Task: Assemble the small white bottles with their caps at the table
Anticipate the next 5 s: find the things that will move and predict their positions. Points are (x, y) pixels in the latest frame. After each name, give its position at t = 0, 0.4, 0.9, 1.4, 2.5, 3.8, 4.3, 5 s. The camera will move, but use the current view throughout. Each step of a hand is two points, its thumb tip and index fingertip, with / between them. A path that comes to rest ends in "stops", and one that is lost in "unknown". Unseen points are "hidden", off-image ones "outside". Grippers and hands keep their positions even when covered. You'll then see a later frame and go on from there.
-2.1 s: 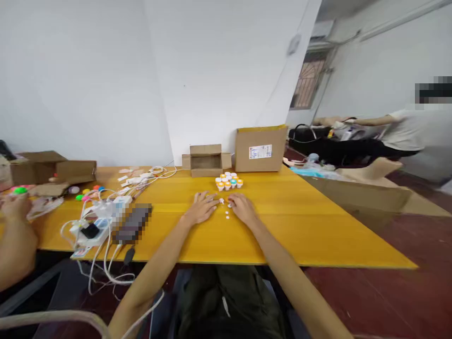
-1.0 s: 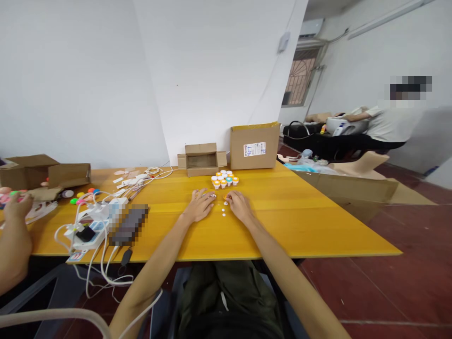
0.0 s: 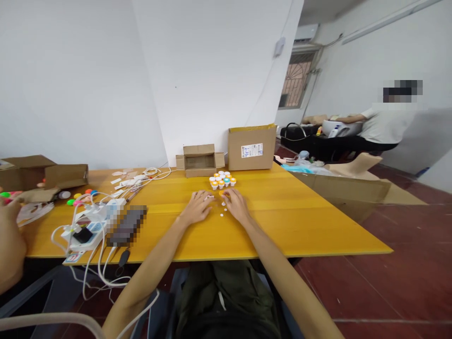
small orange cap: (221, 193) (220, 197) (213, 200) (210, 205) (210, 205) (211, 208) stops
left hand: (210, 207)/(217, 201) (204, 203)/(209, 203) (200, 200)/(205, 198) (199, 199)/(205, 196) (210, 208)/(210, 206) (212, 212)/(212, 210) (211, 211)/(213, 208) (210, 206)/(212, 210)
right hand: (223, 195)/(220, 196) (221, 199)/(219, 201) (214, 202)/(213, 205) (212, 204)/(210, 205) (222, 202)/(222, 204) (220, 197)/(218, 200) (218, 211)/(220, 209) (222, 209)/(224, 208)

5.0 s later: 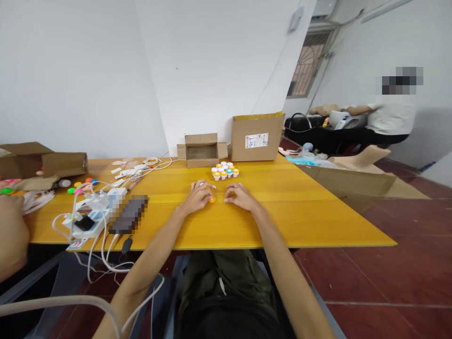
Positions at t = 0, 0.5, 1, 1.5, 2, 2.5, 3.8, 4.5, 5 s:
right hand: (223, 200)/(224, 199) (223, 197)/(222, 200) (221, 193)/(220, 197) (213, 196)/(212, 200) stops

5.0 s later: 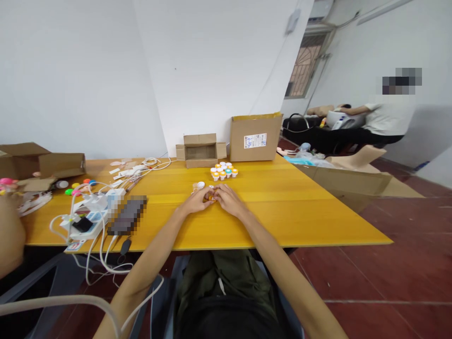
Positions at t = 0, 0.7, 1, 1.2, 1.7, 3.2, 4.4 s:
right hand: (214, 197)/(212, 200) (215, 197)/(210, 200) (219, 192)/(215, 196) (224, 192)/(220, 195) (227, 195)/(224, 197) (229, 194)/(228, 196) (219, 196)/(221, 199)

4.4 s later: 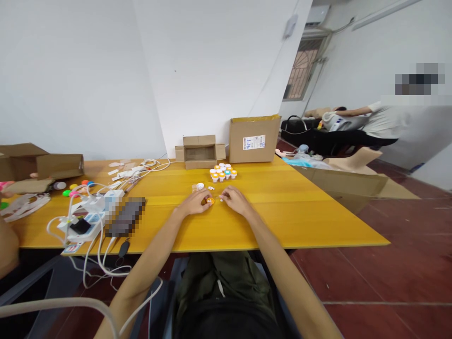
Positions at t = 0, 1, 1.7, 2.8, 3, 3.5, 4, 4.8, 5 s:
right hand: (218, 197)/(221, 200) (218, 197)/(218, 200) (213, 200)/(212, 202) stops

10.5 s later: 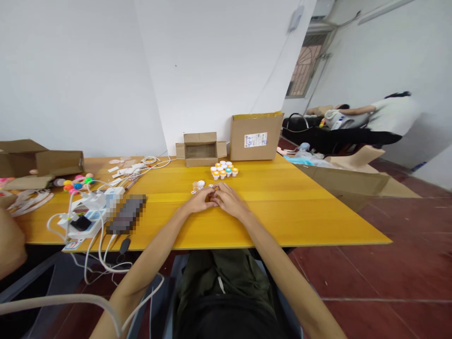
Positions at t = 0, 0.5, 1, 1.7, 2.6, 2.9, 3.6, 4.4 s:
right hand: (213, 199)/(212, 202) (212, 198)/(211, 202) (214, 198)/(213, 201) (215, 197)/(213, 200) (216, 196)/(213, 200) (216, 197)/(213, 200) (219, 192)/(215, 195) (216, 197)/(211, 198)

